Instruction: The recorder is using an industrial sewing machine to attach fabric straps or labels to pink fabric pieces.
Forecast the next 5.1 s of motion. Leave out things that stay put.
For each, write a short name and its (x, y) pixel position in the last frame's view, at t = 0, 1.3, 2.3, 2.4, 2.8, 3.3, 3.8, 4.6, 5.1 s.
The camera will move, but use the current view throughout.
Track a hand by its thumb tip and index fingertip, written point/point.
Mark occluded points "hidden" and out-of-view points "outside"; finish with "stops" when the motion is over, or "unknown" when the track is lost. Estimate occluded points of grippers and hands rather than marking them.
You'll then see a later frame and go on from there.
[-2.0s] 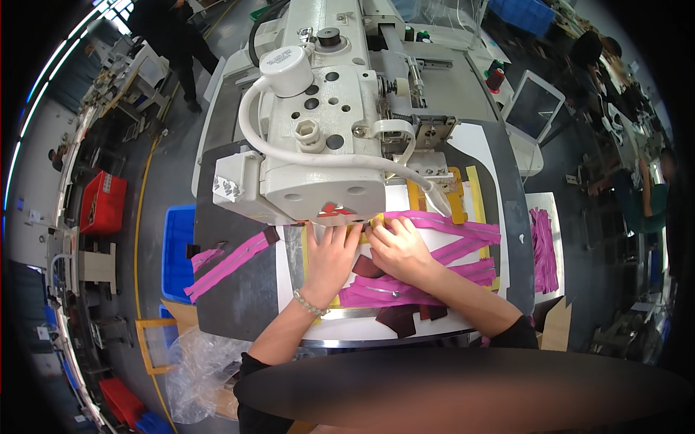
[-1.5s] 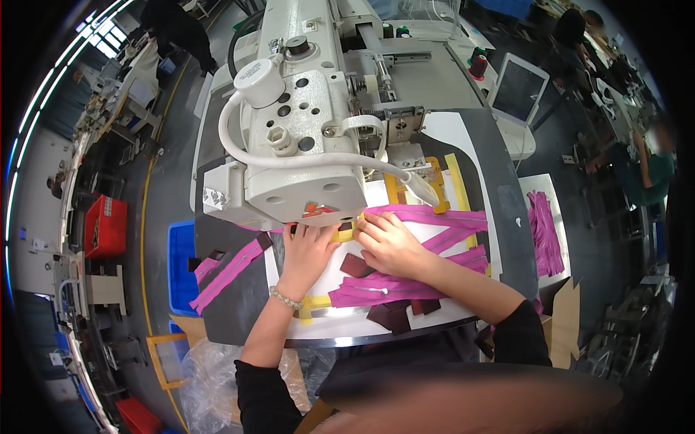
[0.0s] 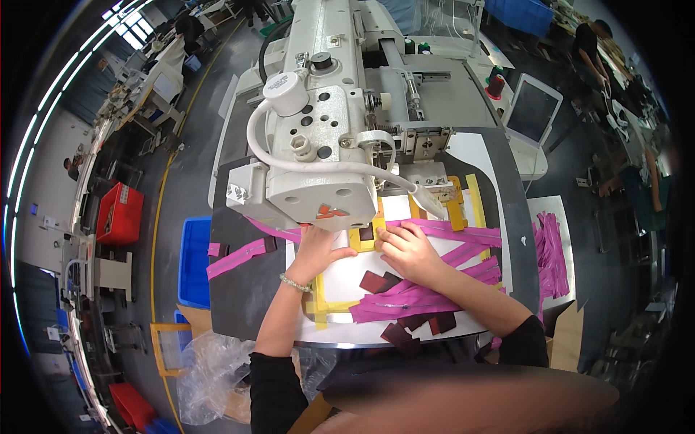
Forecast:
pink zipper with dark end tab: (443, 230) (451, 236) (403, 257) (402, 252) (384, 245) (292, 296) (270, 280) (258, 262) (258, 262)
pink zipper with dark end tab: (266, 228) (256, 224) (232, 222) stops
dark red fabric tab: hidden hidden hidden hidden hidden hidden (398, 332) (404, 300) (394, 292)
left hand: (357, 256)/(346, 219) (361, 255)/(347, 227) (367, 259)/(364, 248) (366, 259)/(368, 248) (365, 247)/(373, 229) (316, 244)/(313, 241) (244, 233)/(245, 221) (395, 315)/(398, 296) (381, 295)/(377, 292)
right hand: (385, 257)/(382, 246) (399, 231)/(390, 221) (414, 266)/(399, 259) (416, 264)/(403, 257) (397, 261)/(385, 253) (350, 361)/(314, 343) (413, 344)/(409, 332) (420, 300)/(412, 285) (427, 286)/(421, 268)

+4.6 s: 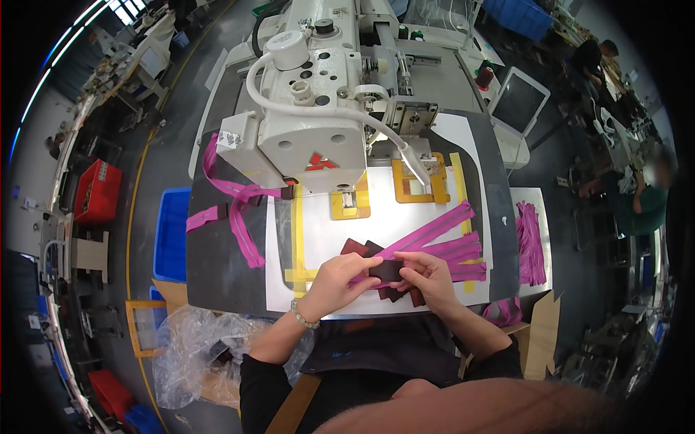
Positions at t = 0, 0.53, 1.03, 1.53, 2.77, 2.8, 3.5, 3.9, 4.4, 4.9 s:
dark red fabric tab: (386, 270) (376, 261) (383, 238) (379, 234) (368, 229) stops
dark red fabric tab: (395, 271) (396, 265) (388, 258) stops
left hand: (377, 285)/(380, 264) (363, 263)/(359, 259) (370, 250)/(373, 247) (375, 255)/(376, 243) (367, 244)/(362, 238) (367, 244)/(362, 239) (362, 233)/(359, 232) stops
right hand: (402, 270)/(394, 255) (409, 257)/(403, 239) (383, 244)/(383, 245) (382, 235)/(386, 238) (373, 238)/(370, 227) stops

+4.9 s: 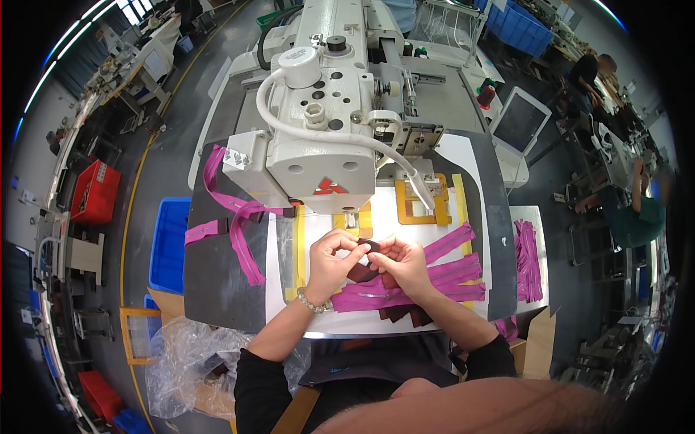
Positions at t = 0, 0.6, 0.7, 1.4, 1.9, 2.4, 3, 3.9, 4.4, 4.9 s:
dark red fabric tab: (368, 245) (368, 247) (369, 247) (365, 238) (369, 208) (367, 209) (370, 243) (365, 242) stops
left hand: (366, 249)/(358, 250) (365, 249)/(357, 246) (365, 248)/(357, 247) (362, 248)/(360, 249) (354, 242)/(349, 242) (363, 250)/(359, 248) (360, 244)/(365, 235) (366, 248)/(365, 246) (363, 246)/(359, 246) (364, 247)/(357, 248)
right hand: (371, 256)/(371, 251) (372, 255)/(374, 254) (372, 256)/(375, 254) (372, 251)/(370, 250) (390, 242)/(393, 229) (365, 211)/(378, 204) (382, 251)/(382, 247) (375, 246)/(369, 244) (367, 254)/(365, 246) (369, 251)/(368, 247)

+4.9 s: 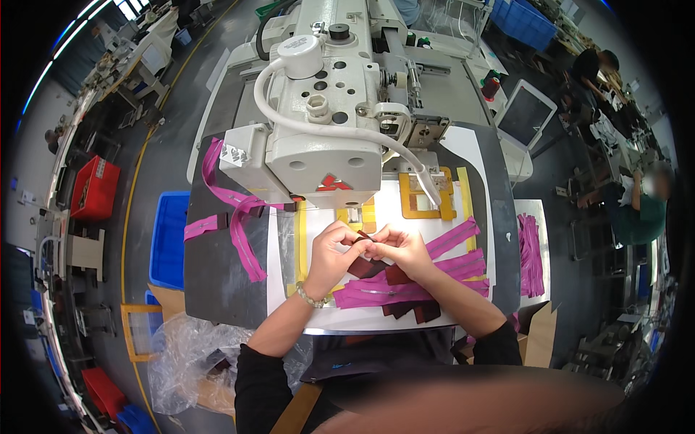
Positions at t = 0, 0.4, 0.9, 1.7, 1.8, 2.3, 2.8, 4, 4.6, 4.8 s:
dark red fabric tab: (365, 235) (364, 238) (365, 237) (365, 243) (367, 248) (369, 236) (369, 244) (354, 215) stops
left hand: (367, 242)/(359, 244) (363, 239)/(358, 244) (363, 240)/(358, 245) (366, 245)/(359, 246) (369, 251)/(361, 251) (369, 248)/(357, 257) (368, 246)/(371, 247) (351, 232)/(347, 223) (353, 235)/(353, 222) (351, 236)/(351, 218)
right hand: (372, 246)/(370, 242) (373, 247)/(372, 244) (372, 245)/(372, 243) (370, 250)/(371, 248) (372, 255)/(374, 253) (374, 244)/(379, 247) (373, 251)/(378, 254) (353, 212)/(363, 222) (356, 213)/(366, 222) (362, 220)/(374, 221)

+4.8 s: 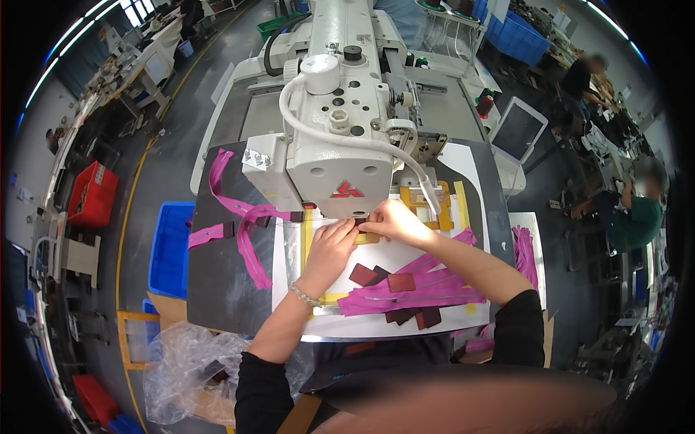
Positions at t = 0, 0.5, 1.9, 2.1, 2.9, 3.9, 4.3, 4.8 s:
plain pink zipper: hidden hidden (422, 301) (421, 301) (415, 239) (397, 224) (390, 226) (386, 226)
left hand: (355, 245)/(356, 228) (349, 247)/(355, 227) (351, 245)/(357, 226) (351, 246)/(357, 227) (351, 246)/(357, 220) (350, 247)/(356, 220) (356, 248)/(353, 221) (370, 266)/(367, 239)
right hand: (366, 230)/(377, 231) (384, 245)/(369, 229) (402, 309)/(404, 299) (404, 307)/(406, 300) (414, 237)/(410, 236) (379, 194)/(383, 184) (386, 231)/(381, 221) (402, 240)/(386, 229)

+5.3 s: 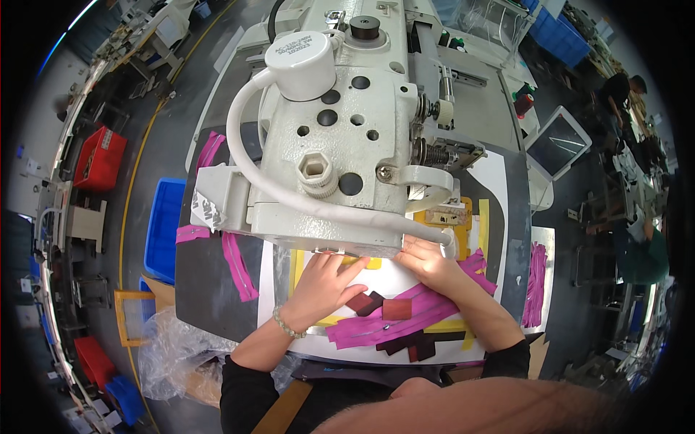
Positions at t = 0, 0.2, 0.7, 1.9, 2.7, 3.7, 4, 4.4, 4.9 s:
left hand: (364, 289)/(366, 259) (365, 291)/(366, 263) (365, 292)/(363, 265) (365, 298)/(363, 275) (366, 293)/(370, 269) (372, 297)/(374, 265) (369, 294)/(370, 264) (371, 298)/(363, 273) (372, 298)/(372, 258)
right hand: (394, 259)/(391, 245) (394, 262)/(391, 246) (399, 264)/(388, 248) (404, 271)/(390, 254) (408, 267)/(393, 251) (413, 270)/(397, 256) (411, 270)/(396, 255) (407, 268)/(399, 255) (401, 270)/(388, 259)

